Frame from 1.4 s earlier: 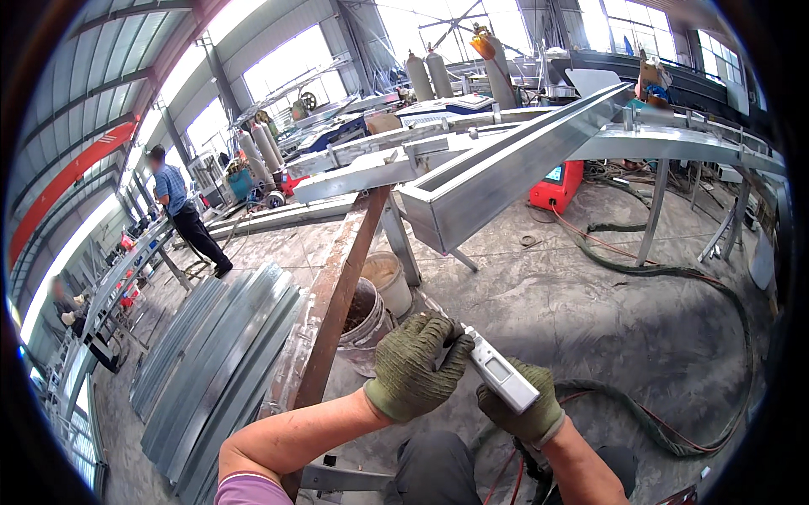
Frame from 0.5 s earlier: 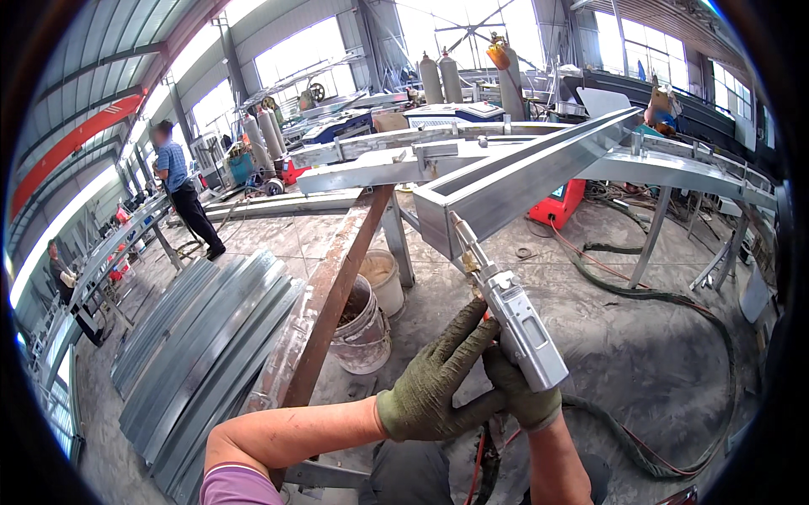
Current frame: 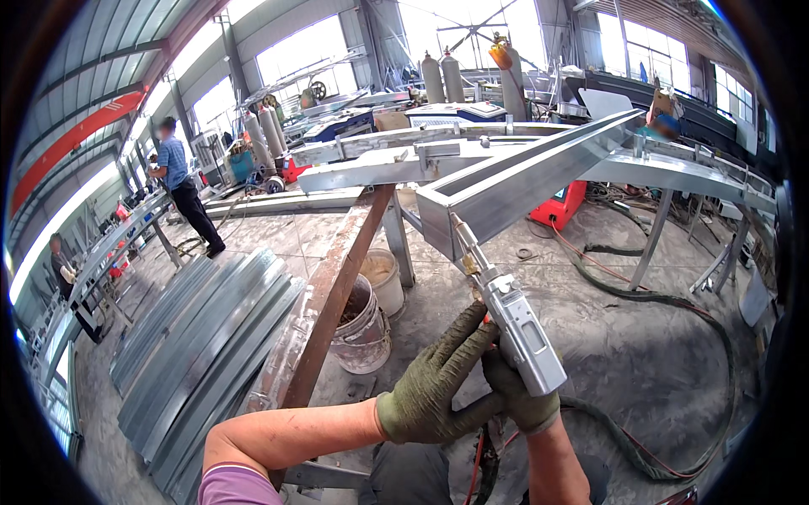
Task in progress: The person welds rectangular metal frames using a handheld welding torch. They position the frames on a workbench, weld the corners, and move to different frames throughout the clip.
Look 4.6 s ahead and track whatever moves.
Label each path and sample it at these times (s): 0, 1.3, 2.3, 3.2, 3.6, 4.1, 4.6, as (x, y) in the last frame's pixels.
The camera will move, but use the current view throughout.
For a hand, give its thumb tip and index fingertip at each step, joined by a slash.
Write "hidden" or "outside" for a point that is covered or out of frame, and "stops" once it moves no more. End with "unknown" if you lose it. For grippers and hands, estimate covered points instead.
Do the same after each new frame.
handheld welding torch: (516, 323) (512, 328) (616, 305) (635, 310) (629, 308) stops
long rectangular metal frame: (532, 174) (532, 174) (532, 174) (562, 152) (567, 158) (566, 167) (557, 158)
left hand: (495, 400)/(494, 317) (494, 400)/(490, 322) (515, 324)/(529, 257) (459, 192)/(457, 157) (472, 203)/(472, 181) (497, 213)/(450, 182) (476, 218)/(461, 153)
right hand: (486, 360)/(491, 347) (483, 365)/(485, 353) (583, 337)/(592, 321) (612, 329)/(618, 318) (605, 328)/(612, 320) stops

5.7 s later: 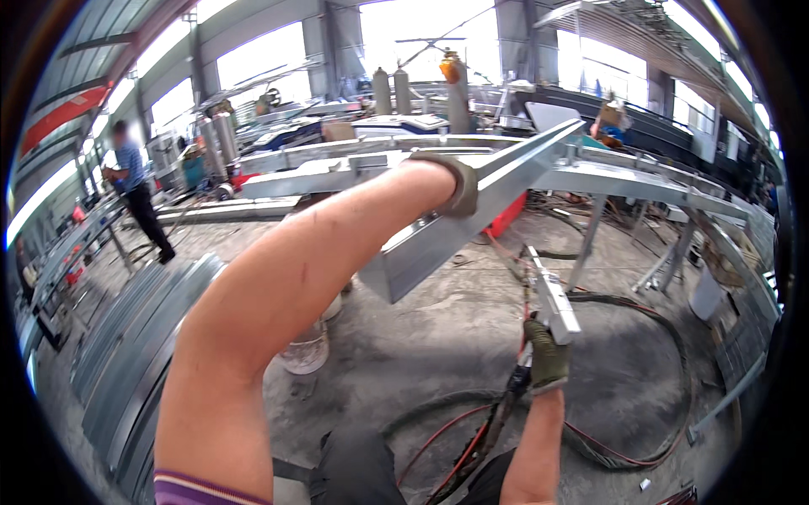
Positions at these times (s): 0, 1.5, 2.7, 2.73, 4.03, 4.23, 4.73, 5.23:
handheld welding torch: (551, 303) (477, 347) (452, 347) stops
long rectangular metal frame: (487, 192) (458, 177) stops
left hand: (472, 205)/(449, 194) (419, 370)/(411, 289) (422, 410)/(421, 311) (422, 410)/(421, 310) (419, 408)/(415, 307) unknown
right hand: (525, 325)/(534, 314) (440, 370)/(449, 357) (418, 373)/(428, 371) (418, 372)/(429, 370) (416, 363)/(424, 363) (413, 363)/(425, 366) (405, 368)/(422, 375) (414, 365)/(423, 363)

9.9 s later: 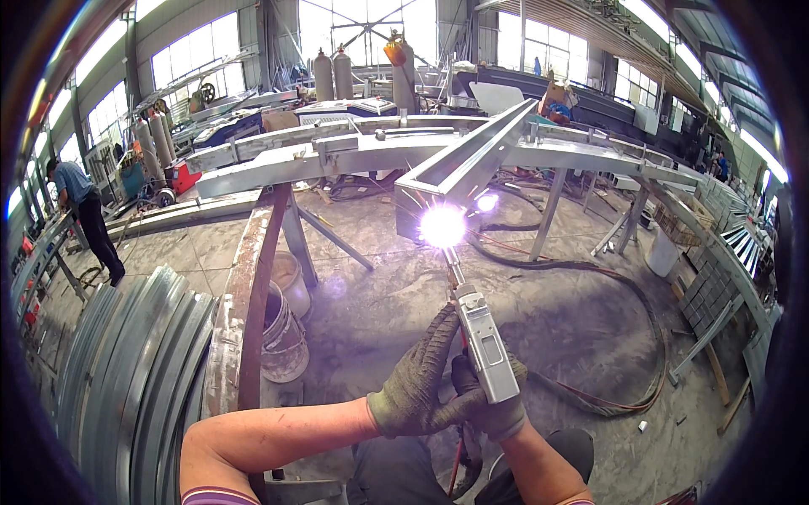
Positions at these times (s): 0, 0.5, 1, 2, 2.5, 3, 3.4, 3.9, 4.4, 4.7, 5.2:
handheld welding torch: (483, 341) (483, 344) (483, 345) (483, 347) (482, 349) (477, 342) (494, 321) (506, 335) (693, 268) (738, 356) (704, 384)
right hand: (454, 367)/(462, 371) (453, 376)/(462, 380) (455, 375)/(462, 376) (457, 378)/(461, 374) (458, 382)/(462, 380) (456, 378)/(460, 367) (474, 349)/(480, 333) (492, 354)/(496, 348) (677, 289)/(678, 286) (740, 374)/(740, 370) (645, 455)/(646, 464)

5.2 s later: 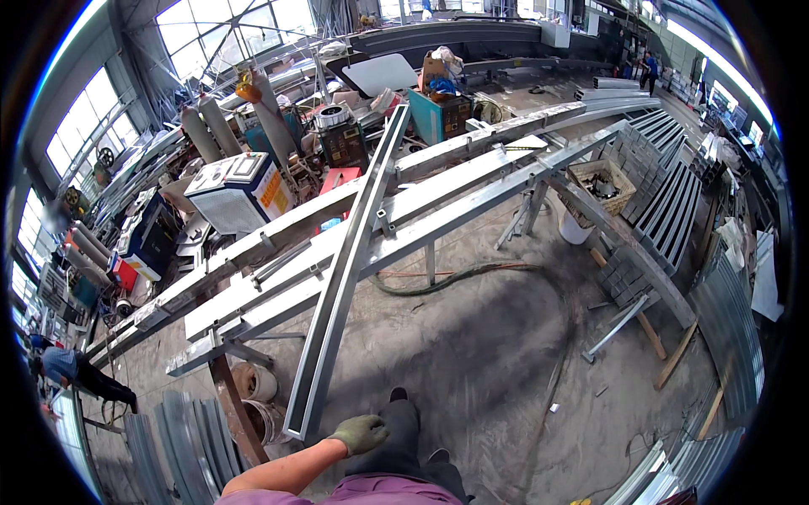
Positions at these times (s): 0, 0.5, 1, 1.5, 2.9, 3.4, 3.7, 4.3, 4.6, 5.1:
handheld welding torch: (553, 440) (529, 442) (521, 394) (544, 351) (538, 309) (531, 301) (540, 331) (535, 343) (529, 339) (522, 332)
long rectangular metal frame: (350, 259) (350, 259) (370, 229) (362, 220) (367, 238) (405, 245) (435, 263) (438, 272) (439, 279) (461, 289)
left hand: (388, 432)/(381, 422) (401, 317)/(393, 300) (367, 269)/(349, 257) (377, 217)/(362, 215) (357, 222)/(349, 246) (382, 228)/(378, 248) (407, 224)/(401, 241) (415, 217)/(393, 229) (410, 219)/(390, 226) (410, 226)/(392, 232)
right hand: (507, 474)/(518, 473) (491, 426)/(503, 431) (496, 407)/(508, 416) (524, 364)/(533, 374) (523, 316)/(539, 325) (516, 305)/(530, 319) (524, 337)/(533, 343) (518, 347)/(526, 353) (510, 340)/(520, 348) (504, 329)/(514, 341)

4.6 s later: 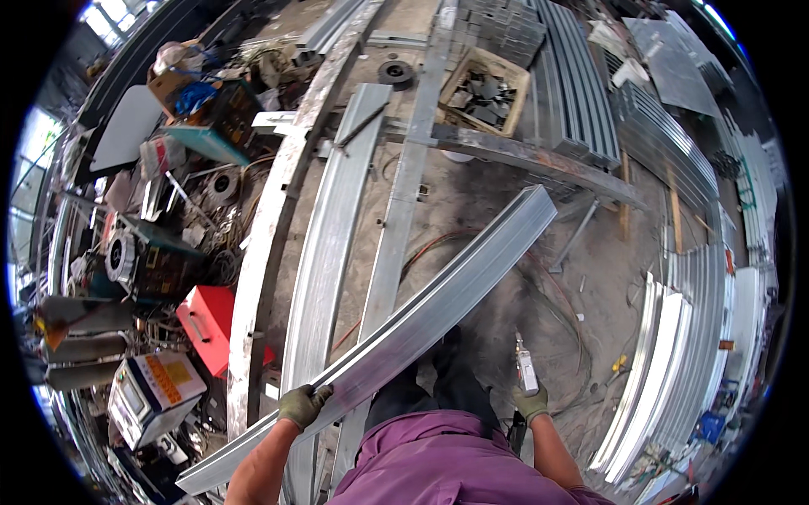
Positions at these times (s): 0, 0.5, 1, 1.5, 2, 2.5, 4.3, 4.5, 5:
handheld welding torch: (526, 369) (521, 379) (521, 367) (531, 353) (554, 340) (573, 302) (555, 236) stops
long rectangular metal frame: (386, 351) (410, 327) (397, 320) (399, 312) (382, 290) (394, 293) (437, 257) stops
left hand: (332, 389)/(313, 393) (328, 372)/(314, 380) (330, 366)/(308, 359) (400, 324)/(381, 295) (369, 304)/(365, 294) (382, 296)/(373, 277) (495, 245)/(477, 205) stops
right hand: (512, 388)/(522, 379) (507, 396)/(518, 389) (509, 385)/(519, 376) (519, 370)/(526, 364) (542, 355)/(548, 349) (559, 320)/(565, 312) (541, 252)/(544, 245) (539, 251)/(543, 246) (534, 251)/(537, 247)

